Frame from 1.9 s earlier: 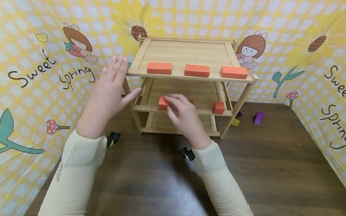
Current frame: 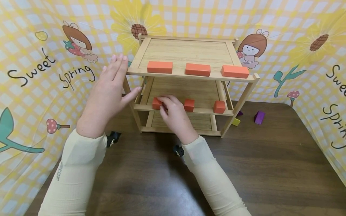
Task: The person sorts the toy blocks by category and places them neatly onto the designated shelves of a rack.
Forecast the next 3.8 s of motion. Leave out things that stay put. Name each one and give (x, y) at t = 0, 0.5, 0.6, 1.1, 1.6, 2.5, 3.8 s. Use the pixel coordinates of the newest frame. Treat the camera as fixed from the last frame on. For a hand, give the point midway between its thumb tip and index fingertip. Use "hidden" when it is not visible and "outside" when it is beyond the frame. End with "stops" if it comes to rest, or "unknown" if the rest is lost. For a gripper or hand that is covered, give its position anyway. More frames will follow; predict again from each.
right hand: (153, 102) (153, 102) (154, 102) (156, 102) (159, 103) (186, 107) (238, 100)

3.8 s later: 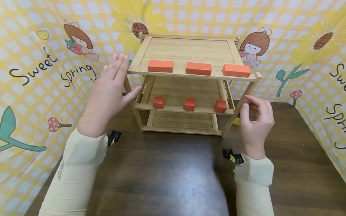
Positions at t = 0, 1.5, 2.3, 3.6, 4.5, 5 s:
yellow triangular block: (237, 122) (237, 122) (237, 122) (237, 122) (244, 120) (243, 118)
right hand: (240, 100) (237, 113) (230, 117) (234, 120) (240, 117) (238, 116)

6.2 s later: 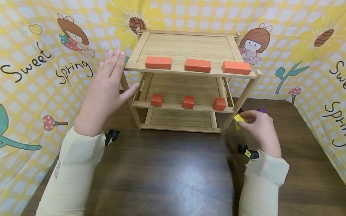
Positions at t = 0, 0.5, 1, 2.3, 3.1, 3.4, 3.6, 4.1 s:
yellow triangular block: (240, 121) (238, 123) (227, 126) (206, 129) stops
right hand: (232, 119) (230, 123) (219, 125) (199, 130) stops

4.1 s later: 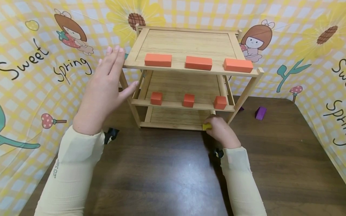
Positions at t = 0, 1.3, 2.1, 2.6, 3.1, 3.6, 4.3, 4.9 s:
right hand: (200, 126) (217, 121) (238, 113) (245, 111) (251, 114) (250, 118) (255, 116) (254, 111)

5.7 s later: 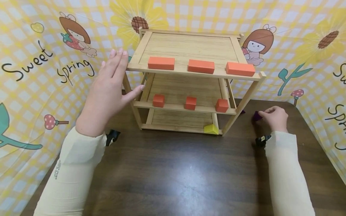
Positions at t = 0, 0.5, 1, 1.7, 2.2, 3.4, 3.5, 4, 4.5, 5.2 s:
purple triangular block: (257, 116) (258, 120) (255, 123) (249, 120) (247, 121) (236, 129) (233, 129) (220, 127) (207, 127) (191, 126)
right hand: (254, 113) (253, 119) (250, 123) (245, 121) (243, 122) (233, 130) (231, 130) (219, 128) (205, 127) (190, 126)

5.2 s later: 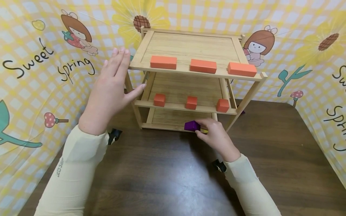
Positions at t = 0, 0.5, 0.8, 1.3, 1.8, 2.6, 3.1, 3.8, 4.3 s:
purple triangular block: (192, 126) (186, 126) stops
right hand: (190, 126) (183, 125) (182, 125) (182, 126) (182, 126) (181, 125) (182, 124) (191, 121) (209, 111)

